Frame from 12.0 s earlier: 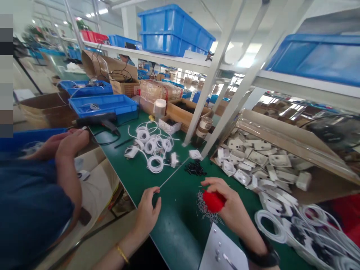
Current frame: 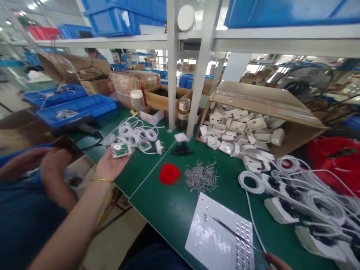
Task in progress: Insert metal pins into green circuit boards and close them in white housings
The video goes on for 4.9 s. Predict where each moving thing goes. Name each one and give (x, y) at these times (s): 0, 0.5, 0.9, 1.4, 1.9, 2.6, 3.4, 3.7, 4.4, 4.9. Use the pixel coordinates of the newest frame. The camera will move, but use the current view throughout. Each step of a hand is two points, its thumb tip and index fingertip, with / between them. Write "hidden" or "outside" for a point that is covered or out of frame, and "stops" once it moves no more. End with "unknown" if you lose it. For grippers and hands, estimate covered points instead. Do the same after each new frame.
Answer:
green circuit board in white base with cable: (121, 150) (146, 184) (168, 198) (176, 212) (177, 215) (179, 214) (180, 213) (180, 206) (190, 211) (192, 216)
single thin red rubber ring: hidden hidden hidden hidden hidden hidden (178, 173) (182, 178) outside outside
left hand: (111, 146)/(123, 143) (140, 177)/(147, 176) (156, 211)/(155, 183) (175, 216)/(174, 200) (179, 221)/(180, 201) (180, 224)/(182, 202) (179, 224)/(178, 200) (181, 216)/(180, 194) (193, 220)/(193, 197) (194, 225)/(194, 196)

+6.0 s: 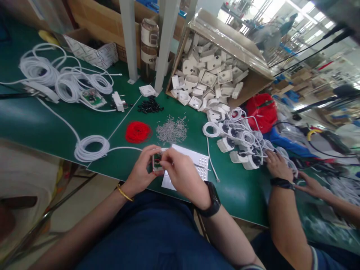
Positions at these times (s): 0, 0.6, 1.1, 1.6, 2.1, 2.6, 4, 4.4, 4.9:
green circuit board in white base with cable: (159, 162) (160, 163) (159, 164) (160, 166) (160, 165) (159, 168) (164, 165) stops
left hand: (164, 171)/(161, 152) (163, 174)/(161, 154) (161, 175)/(151, 147) (161, 177)/(155, 154) (162, 178)/(157, 159) (155, 158)/(157, 155) (159, 171)/(164, 153) (160, 171)/(164, 155) unknown
right hand: (165, 163)/(164, 165) (168, 155)/(168, 158) (165, 154)/(163, 153) (159, 151)/(159, 155) (165, 154)/(163, 158) (165, 162)/(161, 165) (173, 115)/(169, 109) (164, 109)/(164, 107) (187, 164)/(184, 164)

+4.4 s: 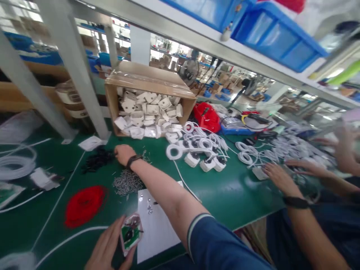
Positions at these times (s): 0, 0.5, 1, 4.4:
right hand: (116, 157)/(115, 154) (152, 217)/(149, 219) (164, 207)/(162, 202) (124, 245)/(132, 217)

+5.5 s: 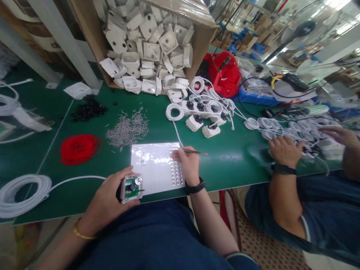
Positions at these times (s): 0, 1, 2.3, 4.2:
green circuit board in white base with cable: (132, 188) (132, 188) (123, 174) (131, 176)
metal tweezers: (191, 151) (192, 152) (152, 168) hidden
left hand: (137, 198)/(131, 170) (131, 200)/(131, 169) (133, 187)/(115, 163) (133, 180)/(125, 164)
right hand: (179, 148)/(180, 151) (179, 147)/(180, 149) (137, 170)/(141, 171) unknown

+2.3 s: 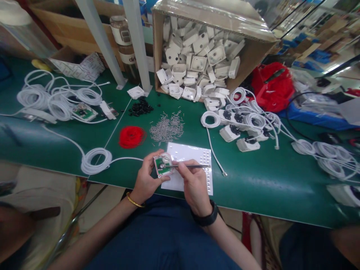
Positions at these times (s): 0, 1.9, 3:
left hand: (170, 178)/(158, 154) (168, 173)/(165, 157) (171, 173)/(170, 153)

